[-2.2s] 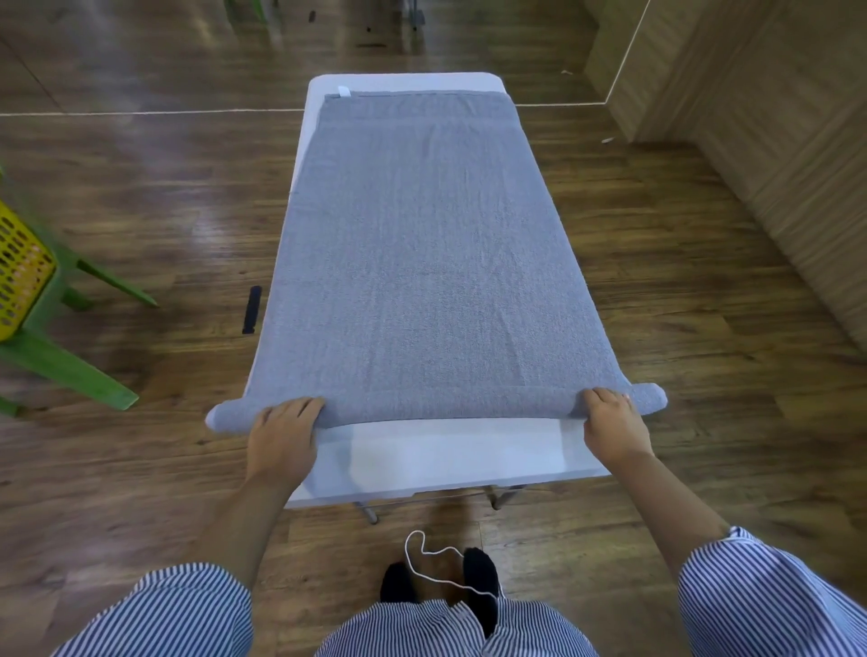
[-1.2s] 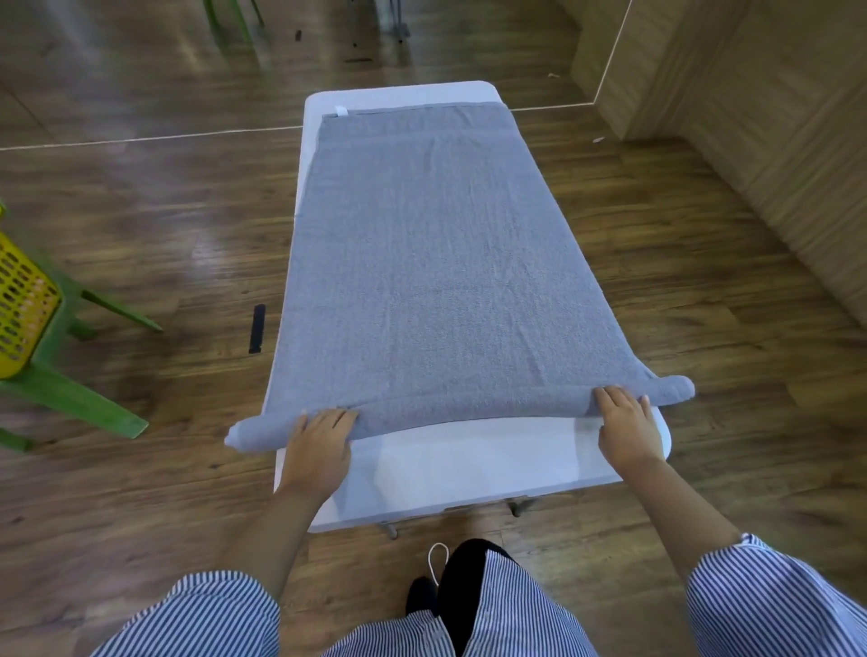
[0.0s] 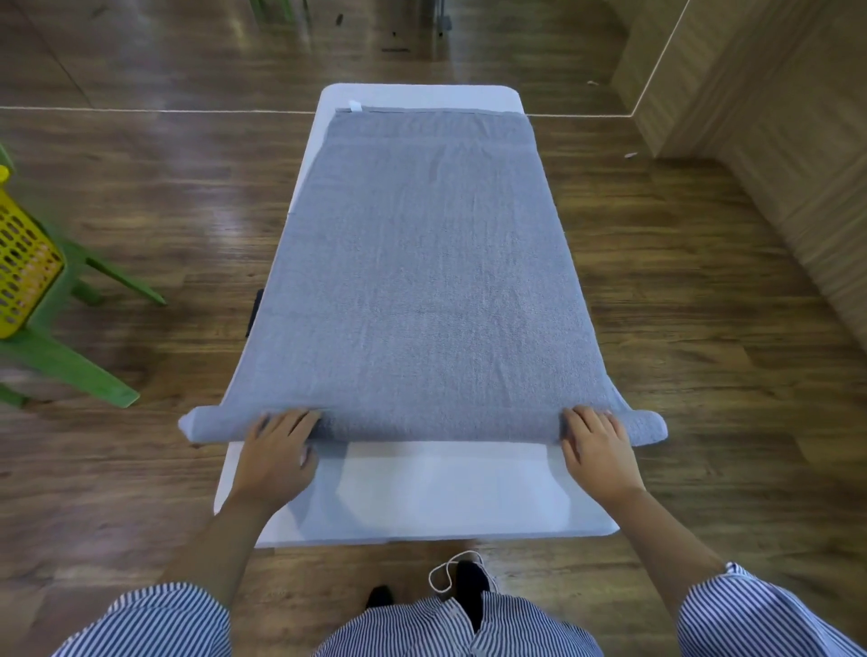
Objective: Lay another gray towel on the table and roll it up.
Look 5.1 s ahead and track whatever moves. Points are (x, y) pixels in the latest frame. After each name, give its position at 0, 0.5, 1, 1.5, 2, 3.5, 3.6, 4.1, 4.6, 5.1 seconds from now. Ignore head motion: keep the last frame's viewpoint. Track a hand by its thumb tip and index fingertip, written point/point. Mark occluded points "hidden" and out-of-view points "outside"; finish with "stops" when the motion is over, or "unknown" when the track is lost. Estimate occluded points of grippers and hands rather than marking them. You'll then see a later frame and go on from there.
left hand: (307, 445)/(311, 421) (291, 457)/(309, 428) (304, 440)/(312, 420) (304, 448)/(316, 419) (312, 447)/(318, 415) (293, 467)/(314, 433) (289, 472)/(311, 435) (306, 436)/(305, 421) (303, 440)/(309, 424) (313, 455)/(314, 434)
right hand: (570, 437)/(570, 423) (571, 445)/(568, 434) (577, 455)/(572, 429) (575, 442)/(571, 412) (573, 437)/(567, 411) (594, 450)/(578, 427) (591, 447)/(577, 427) (597, 445)/(584, 427) (585, 440)/(576, 426) (585, 449)/(575, 430)

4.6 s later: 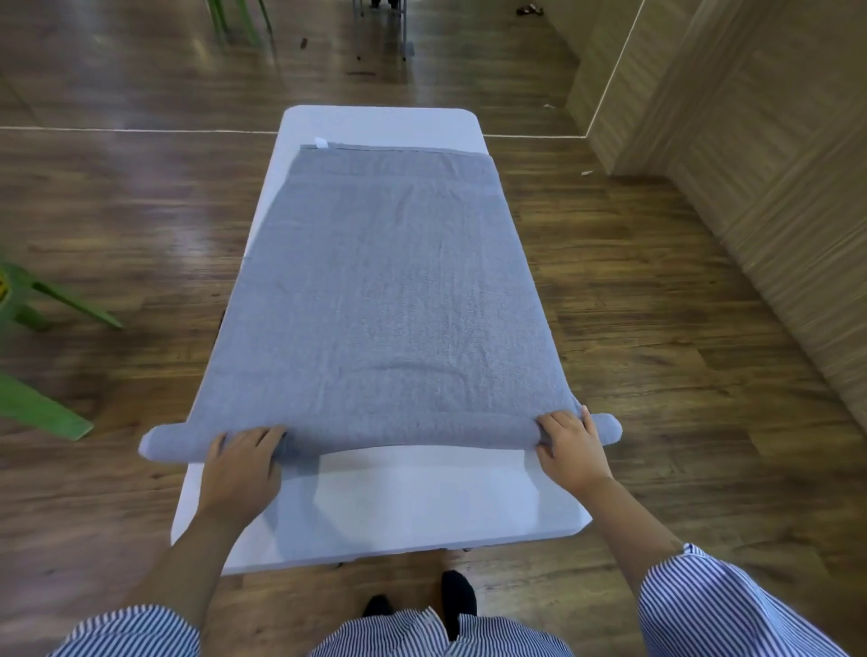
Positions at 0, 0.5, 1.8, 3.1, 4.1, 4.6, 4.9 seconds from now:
gray towel: (385, 305) (386, 313) (380, 349) (383, 338) (386, 340) (387, 346) (384, 360)
left hand: (267, 460)/(274, 443) (277, 474)/(278, 453) (198, 519)/(215, 495) (240, 506)/(247, 484) (235, 490)/(245, 468) (232, 505)/(233, 484) (216, 504)/(220, 490)
right hand: (547, 444)/(538, 430) (547, 452)/(538, 434) (549, 477)/(548, 475) (548, 478)/(542, 453) (559, 461)/(550, 448) (566, 472)/(562, 460) (554, 471)/(556, 466)

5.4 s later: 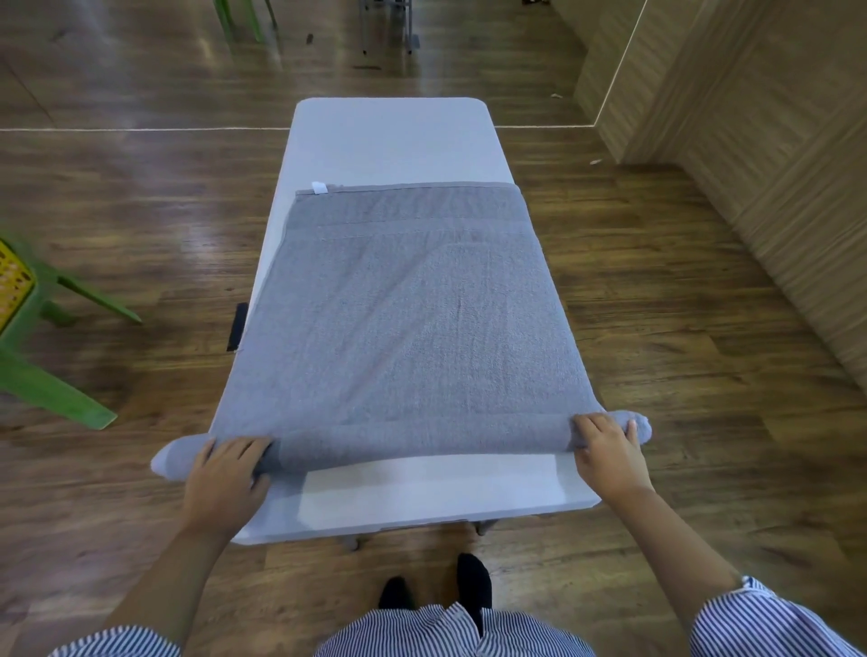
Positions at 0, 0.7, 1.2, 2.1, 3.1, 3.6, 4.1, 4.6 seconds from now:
gray towel: (404, 329) (405, 331) (411, 345) (398, 346) (397, 350) stops
left hand: (262, 478)/(263, 460) (264, 465)/(265, 447) (268, 476)/(275, 456) (248, 436)/(229, 446) (210, 461)/(205, 468) (217, 452)/(207, 460) (220, 446)/(215, 487) (254, 460)/(237, 461)
right hand: (592, 456)/(579, 432) (598, 449)/(583, 426) (421, 482)/(418, 439) (270, 493)/(278, 447) (281, 472)/(280, 452) (274, 494)/(274, 460) (275, 483)/(276, 454) (278, 481)/(282, 453)

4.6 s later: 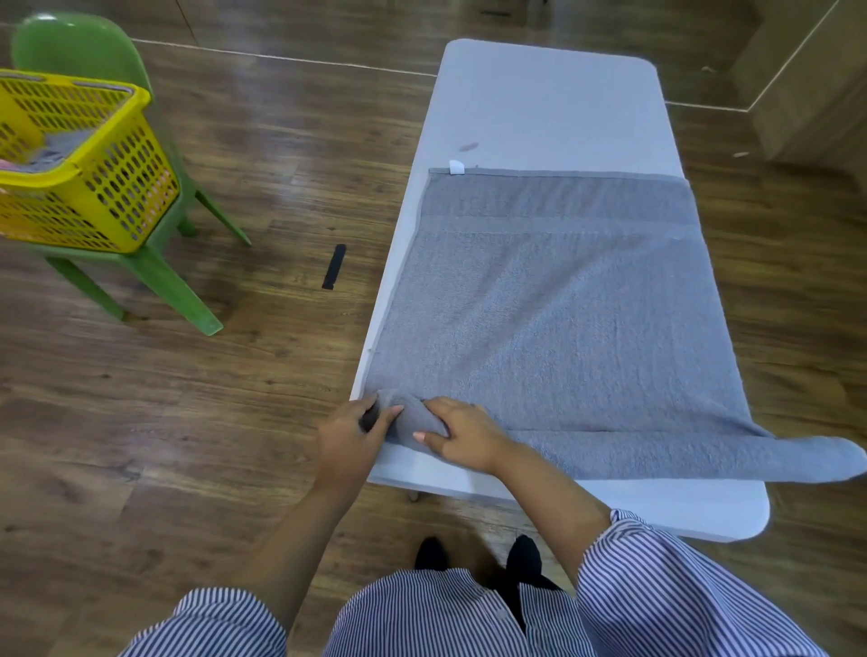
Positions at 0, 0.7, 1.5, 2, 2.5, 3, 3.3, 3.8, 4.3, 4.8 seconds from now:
gray towel: (555, 336) (561, 338) (565, 335) (567, 344) (569, 341) (553, 351) stops
left hand: (403, 408)/(379, 403) (374, 419)/(371, 431) (389, 470)/(398, 426) (342, 445)/(348, 416) (359, 444)/(363, 416) (310, 473)/(325, 437) (343, 460)/(342, 431) (366, 452)/(365, 426) (373, 445)/(370, 427) (388, 459)/(379, 433)
right hand: (416, 432)/(416, 405) (418, 448)/(420, 414) (654, 494)/(643, 431) (739, 495)/(731, 461) (749, 483)/(768, 463) (732, 502)/(728, 474) (752, 506)/(738, 471) (771, 507)/(745, 473) (734, 503)/(716, 465) (727, 500)/(715, 459)

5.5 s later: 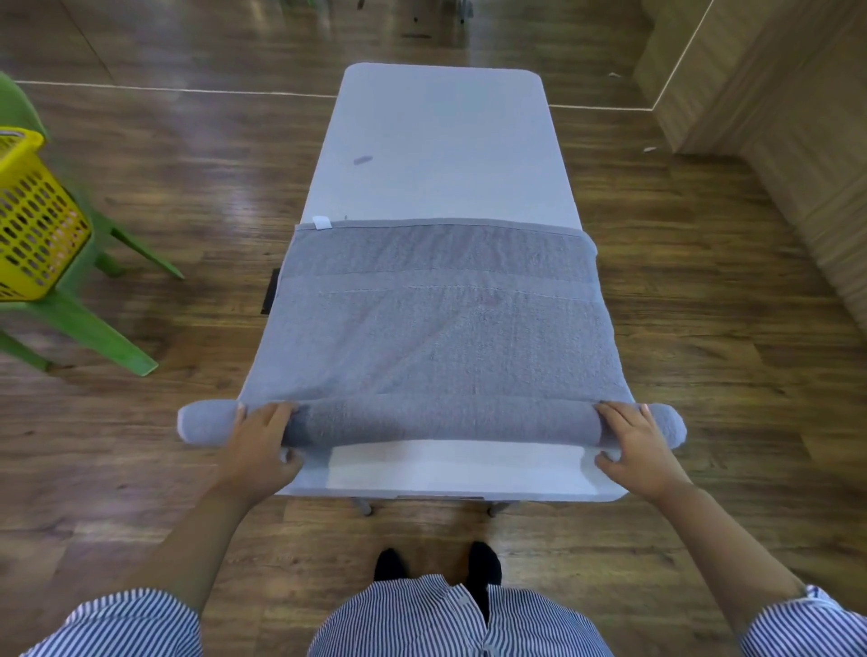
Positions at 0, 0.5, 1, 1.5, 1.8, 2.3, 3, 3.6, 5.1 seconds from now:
gray towel: (438, 341) (438, 346) (437, 360) (438, 358) (438, 359) (439, 368) (441, 379) (441, 394) (443, 394)
left hand: (287, 456)/(293, 422) (288, 436)/(290, 412) (293, 437)/(296, 415) (300, 442)/(301, 423) (301, 427)/(306, 405) (316, 436)/(317, 414) (312, 433)/(315, 410) (313, 443)/(328, 414) (327, 418)/(333, 387)
right hand: (603, 453)/(595, 415) (609, 433)/(603, 404) (610, 436)/(601, 410) (603, 435)/(594, 411) (605, 423)/(591, 392) (593, 429)/(585, 404) (597, 424)/(592, 410) (591, 438)/(575, 413) (580, 416)/(565, 381)

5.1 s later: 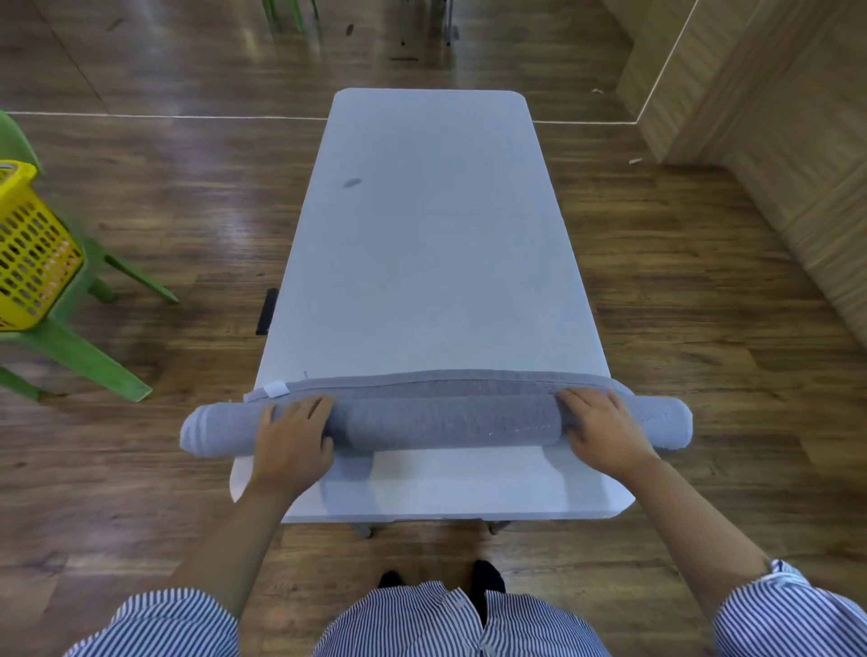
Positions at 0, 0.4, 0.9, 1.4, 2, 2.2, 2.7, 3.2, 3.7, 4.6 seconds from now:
gray towel: (438, 415) (440, 435) (444, 440) (441, 424) (434, 419) (430, 413) (421, 353) (413, 352) (416, 317) (412, 365)
left hand: (321, 444)/(327, 411) (327, 459)/(346, 425) (335, 470)/(350, 434) (321, 441)/(325, 413) (297, 405)/(323, 382) (341, 356)/(361, 348) (377, 334)/(396, 311) (394, 369)/(384, 323) (382, 329)/(367, 293) (385, 387)/(381, 330)
right hand: (576, 433)/(559, 397) (572, 441)/(549, 422) (571, 449)/(543, 421) (575, 396)/(596, 384) (542, 376)/(553, 363) (483, 349)/(484, 322) (422, 329)/(421, 314) (438, 393)/(443, 312) (454, 346)/(449, 274) (449, 391)/(452, 338)

